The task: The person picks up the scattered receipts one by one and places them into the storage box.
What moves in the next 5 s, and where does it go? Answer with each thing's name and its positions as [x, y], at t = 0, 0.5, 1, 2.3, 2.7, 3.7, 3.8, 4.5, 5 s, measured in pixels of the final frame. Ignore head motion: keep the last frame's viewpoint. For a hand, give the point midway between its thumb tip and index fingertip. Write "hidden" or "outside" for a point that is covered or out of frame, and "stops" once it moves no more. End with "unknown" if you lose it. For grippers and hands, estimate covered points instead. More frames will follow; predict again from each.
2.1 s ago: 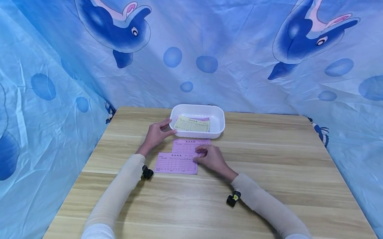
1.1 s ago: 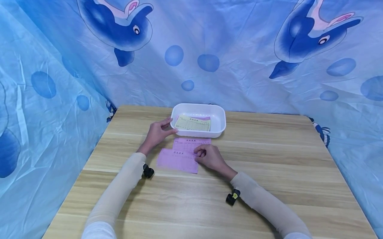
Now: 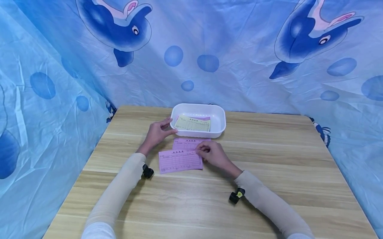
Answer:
pink paper receipt: [181, 161] [184, 155] [188, 145] [198, 112] [196, 113] [192, 121] [193, 122] stops
right hand: [193, 153] [198, 146] [203, 137] [211, 107] [208, 107] [203, 113] [203, 113] [207, 110] [209, 119]

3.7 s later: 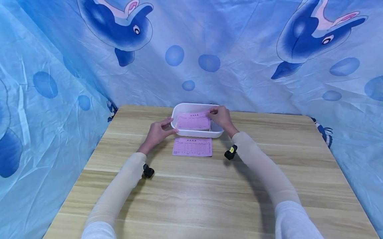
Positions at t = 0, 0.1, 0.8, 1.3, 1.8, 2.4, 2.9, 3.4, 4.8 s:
right hand: [204, 113] [204, 113] [208, 110] [210, 120] [211, 134] [209, 143] [208, 144] [205, 145] [205, 146]

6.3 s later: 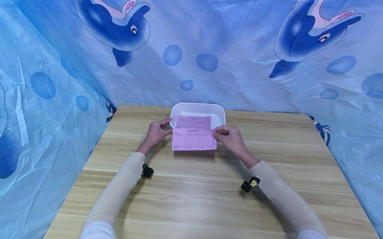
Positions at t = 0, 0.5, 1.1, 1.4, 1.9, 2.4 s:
pink paper receipt: [194, 139] [196, 129] [197, 117] [196, 114] [194, 114] [193, 119]
right hand: [209, 134] [211, 123] [212, 111] [211, 109] [208, 110] [205, 113]

